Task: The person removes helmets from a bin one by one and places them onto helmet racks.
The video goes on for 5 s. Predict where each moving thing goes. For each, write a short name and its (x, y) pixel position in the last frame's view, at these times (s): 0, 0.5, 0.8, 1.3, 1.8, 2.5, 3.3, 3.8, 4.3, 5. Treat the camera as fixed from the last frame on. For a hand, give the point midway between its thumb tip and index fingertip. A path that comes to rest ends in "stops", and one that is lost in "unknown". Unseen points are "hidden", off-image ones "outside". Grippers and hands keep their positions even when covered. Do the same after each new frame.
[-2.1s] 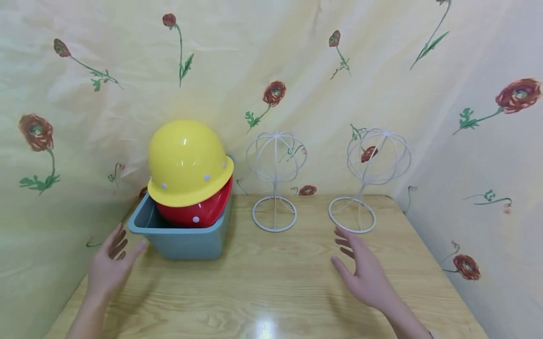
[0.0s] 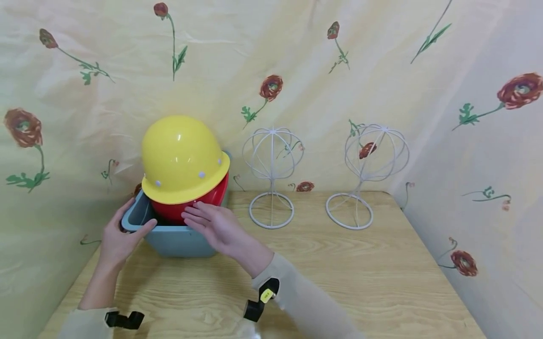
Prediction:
yellow helmet: (184, 159) (184, 159) (184, 159) (184, 152) (184, 153) (181, 154) (175, 143) (182, 121) (205, 107) (232, 102)
right hand: (202, 202) (195, 198) (192, 196) (192, 183) (194, 180) (192, 180) (196, 178) (211, 167) (231, 158) (252, 156)

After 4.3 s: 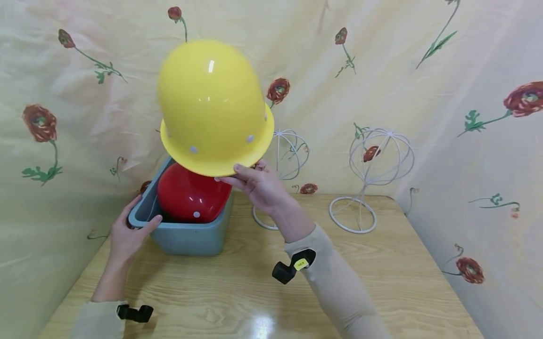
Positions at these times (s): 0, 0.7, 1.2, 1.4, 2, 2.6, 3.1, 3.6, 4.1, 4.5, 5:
yellow helmet: (215, 107) (241, 103) (257, 102) (266, 101) (283, 99) (300, 103) (314, 102) (339, 101) (372, 95) (390, 92) (407, 92)
right hand: (239, 158) (259, 156) (276, 152) (282, 152) (296, 149) (313, 150) (327, 149) (351, 148) (378, 145) (394, 143) (410, 144)

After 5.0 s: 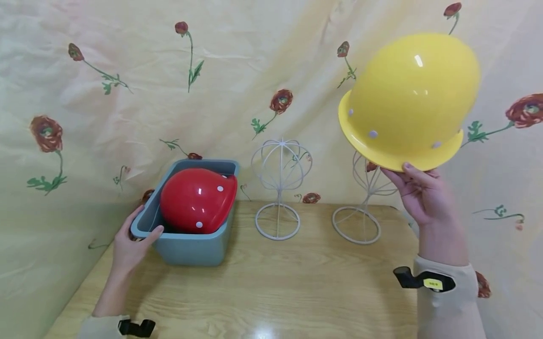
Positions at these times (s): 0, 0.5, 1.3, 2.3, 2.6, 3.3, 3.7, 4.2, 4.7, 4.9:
yellow helmet: (410, 103) (417, 108) (424, 124) (411, 139) (410, 141) (400, 145) (397, 148) (395, 152) (394, 156) (392, 157)
right hand: (414, 153) (421, 156) (429, 166) (420, 177) (420, 178) (413, 183) (410, 184) (409, 187) stops

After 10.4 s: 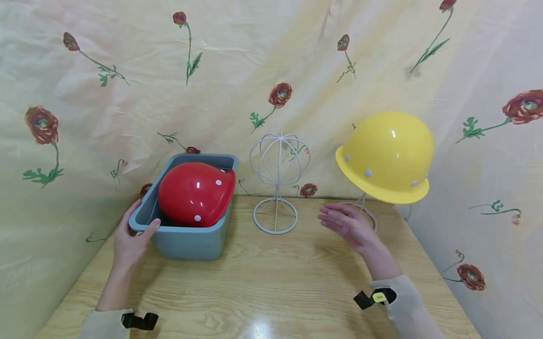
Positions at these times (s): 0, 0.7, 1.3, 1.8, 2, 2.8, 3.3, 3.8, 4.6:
left hand: (156, 209) (156, 209) (155, 209) (157, 209) (159, 208) (168, 206) stops
right hand: (336, 210) (309, 211) (290, 213) (276, 213) (267, 213) (236, 198) (229, 197) (222, 200) (224, 201)

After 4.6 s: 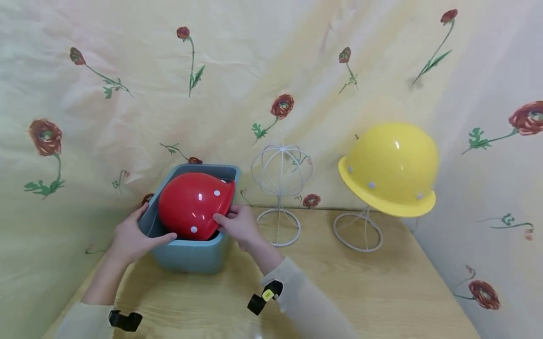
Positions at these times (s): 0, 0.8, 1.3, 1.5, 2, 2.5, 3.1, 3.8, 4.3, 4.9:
red helmet: (196, 206) (196, 204) (194, 197) (195, 193) (197, 179) (210, 152) (232, 134) (236, 133) (254, 125) (269, 125)
right hand: (225, 212) (224, 211) (225, 209) (225, 208) (231, 201) (242, 192) (254, 187) (256, 184) (268, 178) (280, 176)

